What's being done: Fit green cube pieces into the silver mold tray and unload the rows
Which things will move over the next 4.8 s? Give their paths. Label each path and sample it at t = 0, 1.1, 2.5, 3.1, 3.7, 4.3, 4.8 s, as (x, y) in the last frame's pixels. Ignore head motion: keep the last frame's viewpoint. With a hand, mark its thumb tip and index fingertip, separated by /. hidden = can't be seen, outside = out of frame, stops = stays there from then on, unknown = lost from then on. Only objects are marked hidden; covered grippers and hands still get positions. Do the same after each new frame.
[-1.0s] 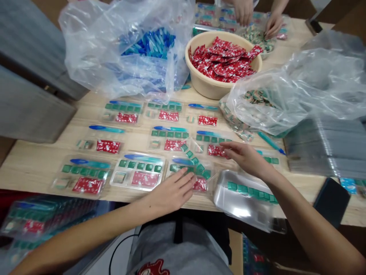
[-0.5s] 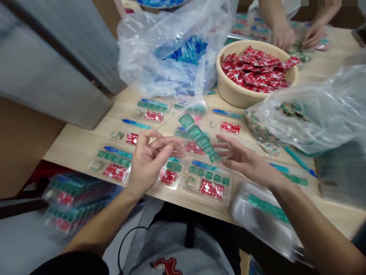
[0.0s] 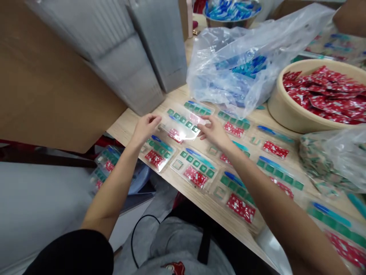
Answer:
clear lid with green cubes: (316, 266) (316, 266) outside outside outside outside outside
silver mold tray: (274, 251) (274, 251) (278, 264) (258, 245) stops
left hand: (161, 119)/(161, 121) (151, 139)/(149, 135) outside/(325, 268) outside (356, 246)/(361, 238) outside outside
right hand: (198, 126)/(198, 120) (250, 141)/(241, 135) outside outside outside outside outside

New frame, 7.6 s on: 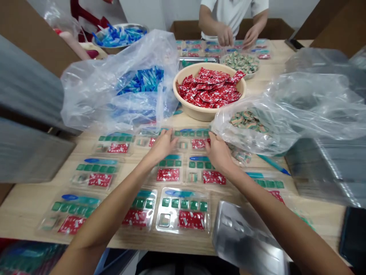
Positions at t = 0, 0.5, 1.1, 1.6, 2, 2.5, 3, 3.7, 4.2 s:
filled blister pack: (192, 141) (186, 137) (190, 136) (187, 149) (206, 167) (210, 175) (208, 167) (207, 167) (204, 166)
left hand: (176, 139)/(176, 132) (168, 133)/(168, 139) (175, 128)/(176, 131) (166, 143)/(166, 130) (184, 161)/(183, 145) (186, 176)/(182, 155) (187, 162)/(188, 151) (149, 164)/(146, 163) unknown
right hand: (208, 142)/(206, 136) (203, 143)/(200, 136) (203, 138)/(201, 135) (207, 154)/(210, 139) (230, 170)/(229, 156) (236, 178)/(230, 165) (229, 165)/(227, 158) (210, 178)/(210, 157) (209, 174)/(209, 154)

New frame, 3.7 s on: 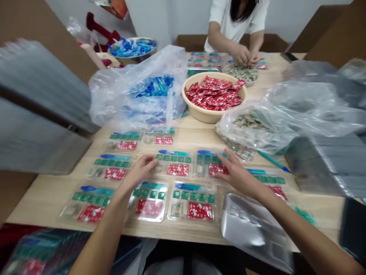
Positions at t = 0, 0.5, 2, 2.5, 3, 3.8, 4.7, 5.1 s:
filled blister pack: (212, 164) (209, 163) (200, 154) (200, 154) (200, 154) hidden hidden hidden
filled blister pack: (160, 136) (160, 136) (160, 136) (162, 144) (185, 155) (190, 146) (189, 143) hidden
filled blister pack: (193, 202) (193, 202) (193, 202) (193, 202) (193, 202) (193, 202) (196, 192) (188, 144)
right hand: (215, 174)/(215, 156) (215, 169)/(214, 152) (215, 160)/(216, 162) (214, 161)/(214, 166) (229, 146)/(219, 150) unknown

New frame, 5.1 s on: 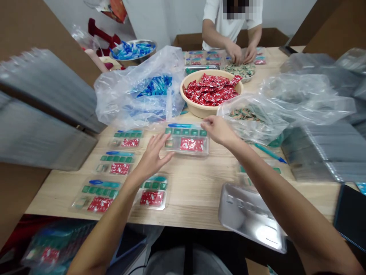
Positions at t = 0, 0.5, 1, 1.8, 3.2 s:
filled blister pack: (150, 192) (147, 189) (157, 188) (190, 132) (195, 127)
filled blister pack: (260, 174) (260, 174) (260, 174) (260, 174) (211, 155)
left hand: (174, 154)/(172, 136) (144, 195)/(138, 180) (145, 192)/(146, 179) (170, 134)/(167, 124) (185, 154)/(179, 136)
right hand: (202, 127)/(200, 127) (183, 170)/(181, 171) (182, 183)/(184, 180) unknown

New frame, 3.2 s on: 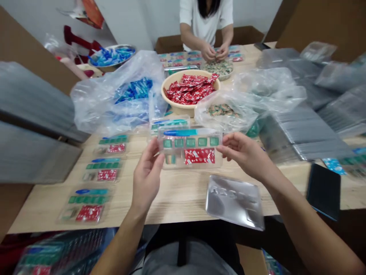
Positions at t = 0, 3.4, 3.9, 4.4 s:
left hand: (163, 150)/(157, 134) (131, 101)/(138, 104) (142, 104)/(157, 109) (128, 102)/(154, 106)
right hand: (213, 143)/(221, 143) (179, 102)/(177, 109) (178, 105)/(172, 115) (190, 99)/(178, 114)

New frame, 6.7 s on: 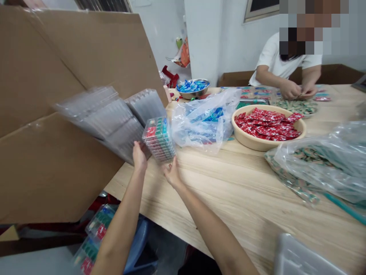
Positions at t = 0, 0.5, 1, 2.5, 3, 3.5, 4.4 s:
stack of filled blister packs: (159, 140) (158, 148) stops
left hand: (136, 140)/(144, 139) (154, 168)/(156, 163) (245, 261)/(252, 224) unknown
right hand: (161, 166)/(175, 154) (162, 172)/(167, 164) (234, 258)/(240, 221) outside outside outside (364, 242)/(363, 237)

